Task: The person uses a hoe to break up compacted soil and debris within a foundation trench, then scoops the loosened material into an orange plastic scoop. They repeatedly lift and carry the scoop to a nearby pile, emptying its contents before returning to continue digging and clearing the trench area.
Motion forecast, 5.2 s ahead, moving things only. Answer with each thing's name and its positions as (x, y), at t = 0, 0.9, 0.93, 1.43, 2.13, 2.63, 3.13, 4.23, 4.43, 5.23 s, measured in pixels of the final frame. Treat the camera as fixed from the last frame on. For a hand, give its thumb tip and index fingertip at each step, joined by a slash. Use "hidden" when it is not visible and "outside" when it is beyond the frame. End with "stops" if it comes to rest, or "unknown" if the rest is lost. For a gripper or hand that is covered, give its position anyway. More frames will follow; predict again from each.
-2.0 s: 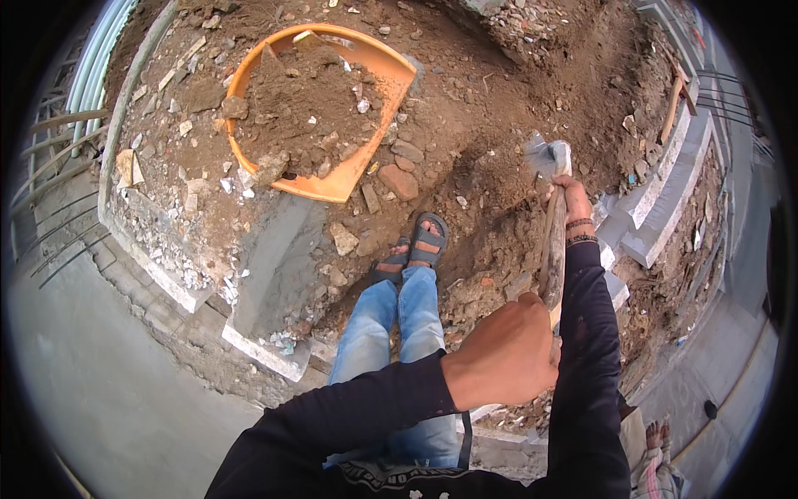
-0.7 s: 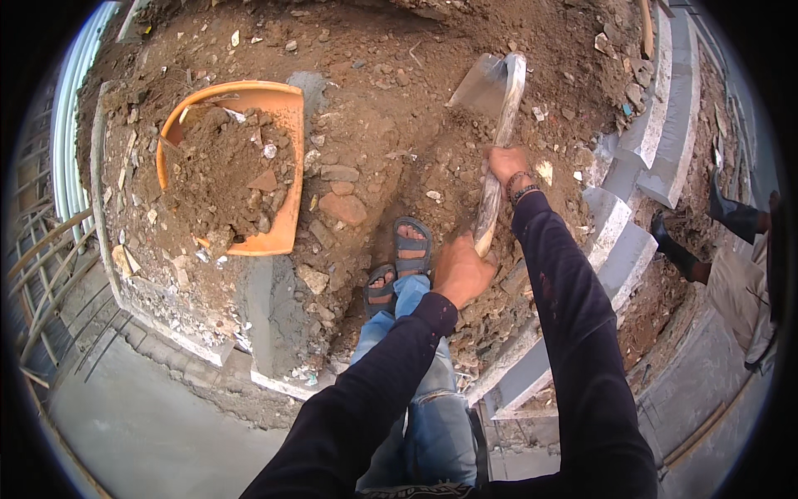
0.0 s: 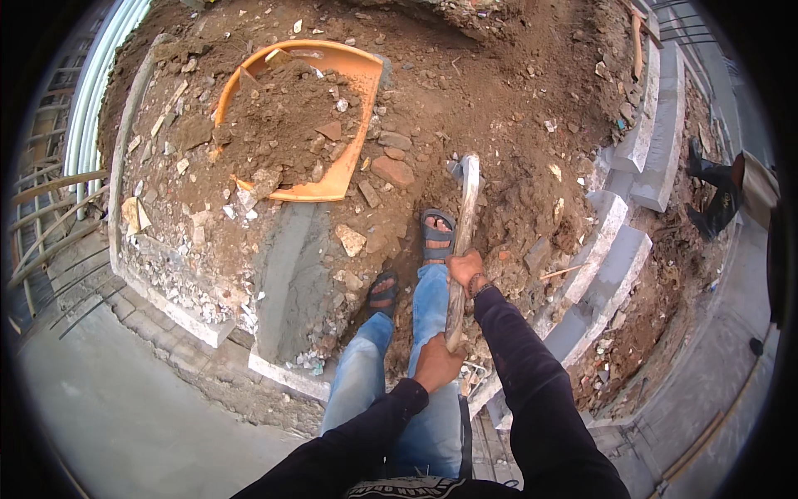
wooden-handled hoe: (465, 231) (495, 262) (486, 259) (259, 162) (600, 377) (557, 404) (668, 306) (685, 43) (680, 34) (659, 14)
left hand: (463, 349)/(449, 343) (435, 482)/(397, 435) (388, 486)/(356, 437) (108, 361)/(95, 347) (253, 323)/(244, 324) (311, 187)/(303, 200) outside outside/(498, 4) (441, 9)/(447, 16) (586, 93)/(582, 107)
right hand: (449, 255)/(454, 266) (519, 183)/(517, 186) (503, 174)/(503, 178) (297, 125)/(305, 129) (595, 364)/(591, 365) (546, 407)/(541, 413) (659, 322)/(654, 328) (683, 46)/(684, 53) (682, 38)/(684, 43) (659, 19)/(662, 25)

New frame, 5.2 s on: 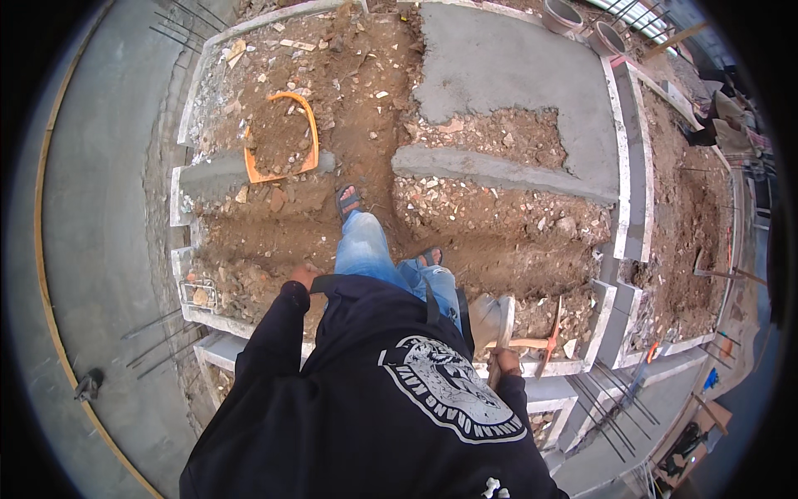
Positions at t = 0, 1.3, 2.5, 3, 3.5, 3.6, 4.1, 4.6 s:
wooden-handled hoe: (501, 349) (477, 373) (528, 305) (554, 246) (573, 255) (570, 259) hidden hidden
left hand: (314, 272)/(312, 274) (354, 178)/(347, 181) (289, 303)/(290, 309) (352, 327)/(355, 330) (352, 327)/(355, 330) (350, 323)/(352, 325) (339, 328)/(342, 328) (351, 329)/(351, 327)
right hand: (492, 349)/(488, 353) (473, 370)/(470, 373) (524, 316)/(524, 323) (552, 255)/(556, 259) (571, 264)/(573, 269) (569, 268)/(571, 273) (576, 287)/(579, 292) (561, 310)/(564, 315)

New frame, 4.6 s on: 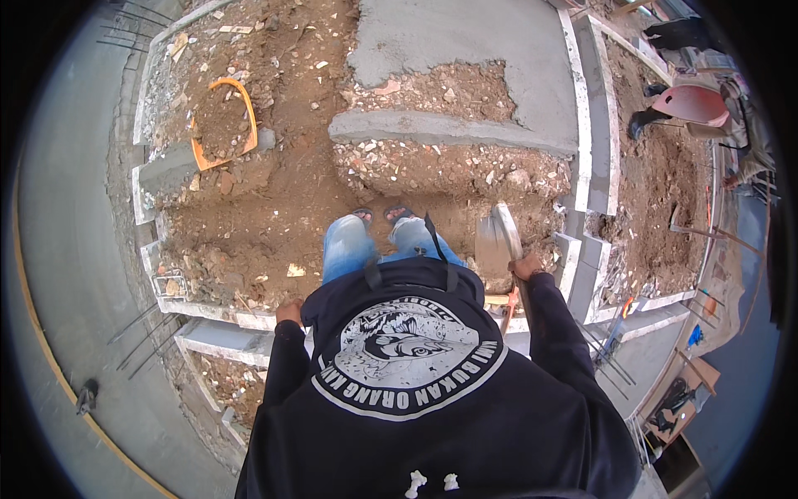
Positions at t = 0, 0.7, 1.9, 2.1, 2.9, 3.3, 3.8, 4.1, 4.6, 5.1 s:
wooden-handled hoe: hidden hidden (543, 243) (533, 232) (475, 239) (528, 232) (497, 239) (510, 236) (486, 231) (457, 233)
left hand: (303, 300)/(304, 299) (265, 180)/(266, 182) (495, 269)/(487, 263) (480, 248)/(476, 240) (411, 249)/(406, 240) (467, 238)/(463, 231) (445, 253)/(437, 244) (450, 244)/(443, 238) (429, 249)/(422, 240) (385, 249)/(381, 240)
right hand: (513, 268)/(518, 273) (428, 343)/(429, 349) (542, 233)/(537, 240) (536, 225)/(532, 230) (471, 231)/(470, 240) (525, 227)/(525, 234) (489, 235)/(492, 241) (505, 229)/(506, 235) (481, 227)/(481, 235) (454, 229)/(453, 237)

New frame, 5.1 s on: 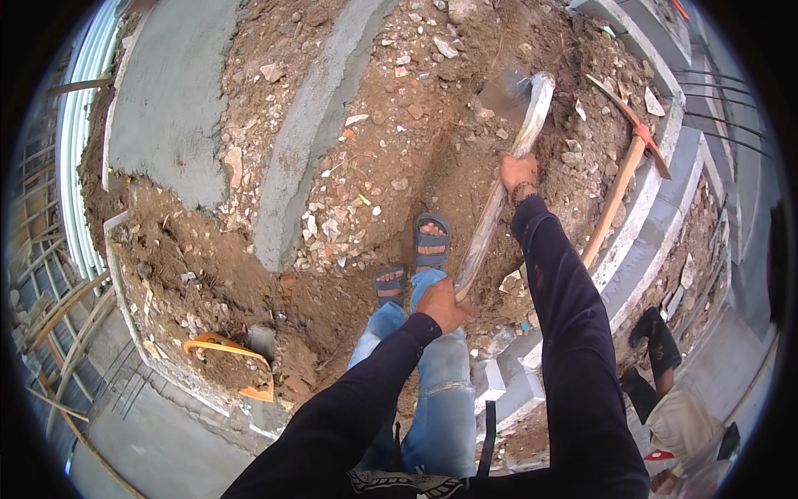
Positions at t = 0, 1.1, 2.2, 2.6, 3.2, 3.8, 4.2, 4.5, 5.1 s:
wooden-handled hoe: (516, 160) (485, 237) (447, 243) (455, 285) (443, 279) (499, 197) (437, 290) (469, 265) (464, 266)
left hand: (473, 302)/(458, 293) (447, 368)/(440, 359) (423, 370)/(416, 363) (404, 389)/(400, 381) (416, 393)/(412, 383) (460, 309)/(448, 297) (420, 402)/(413, 390) (425, 375)/(418, 363) (424, 375)/(416, 360)
right hand: (506, 157)/(516, 163) (470, 244)/(487, 236) (433, 249)/(451, 245) (437, 289)/(454, 279) (431, 288)/(453, 281) (484, 184)/(495, 189) (422, 300)/(442, 293) (452, 272)/(469, 265) (449, 266)/(471, 263)

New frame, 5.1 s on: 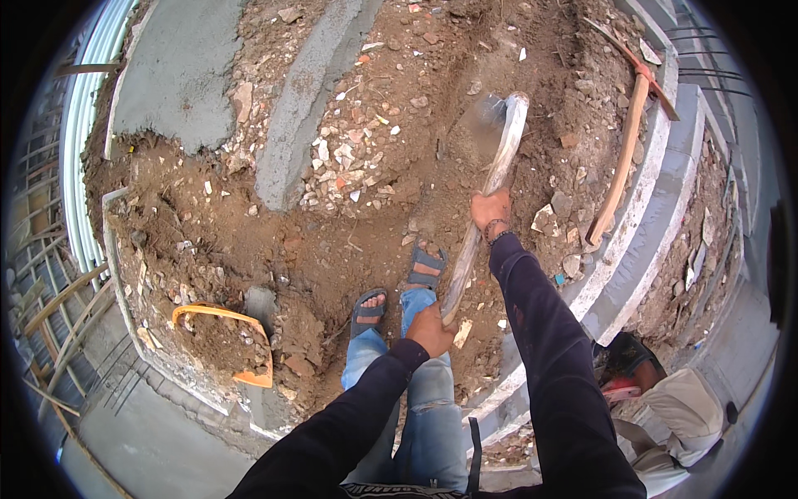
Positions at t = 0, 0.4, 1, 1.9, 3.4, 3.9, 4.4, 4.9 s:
wooden-handled hoe: (491, 190) (456, 242) (482, 188) (475, 208) (429, 302) (388, 363) (427, 336) (427, 326)
left hand: (457, 325)/(445, 309) (413, 362)/(405, 352) (437, 313)/(430, 303) (433, 334)/(425, 323) (391, 402)/(381, 391) (348, 437)/(346, 427) (381, 412)/(380, 403) (380, 402)/(376, 388)
right hand: (474, 195)/(496, 194) (442, 244)/(465, 242) (468, 186)/(486, 186) (460, 210)/(482, 209) (428, 289)/(431, 295) (375, 360)/(391, 356) (418, 332)/(439, 329) (419, 320)/(437, 317)

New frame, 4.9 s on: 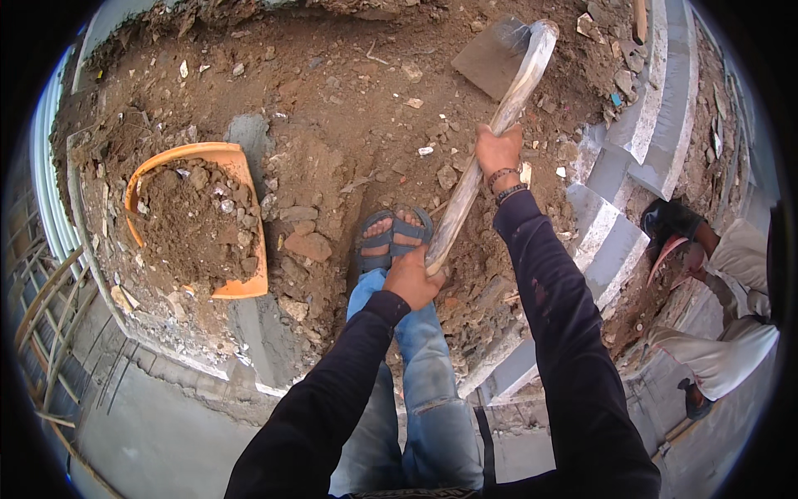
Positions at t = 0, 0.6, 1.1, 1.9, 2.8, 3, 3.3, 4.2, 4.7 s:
wooden-handled hoe: (497, 131) (453, 239) (445, 142) (418, 271) (416, 280) (412, 305) (421, 262) (386, 339) (396, 300)
left hand: (444, 274)/(430, 257) (423, 382)/(416, 371) (395, 275)/(386, 259) (365, 383)/(357, 368) (404, 390)/(398, 372) (400, 405)/(397, 389) (396, 368)/(388, 352) (379, 422)/(374, 407) (384, 391)/(375, 374)
right hand: (482, 130)/(502, 131) (436, 245)/(453, 236) (433, 139)/(430, 147) (402, 270)/(401, 278) (404, 288)/(422, 279) (405, 302)/(420, 293) (407, 255)/(430, 247) (377, 337)/(396, 329) (389, 296)/(412, 285)

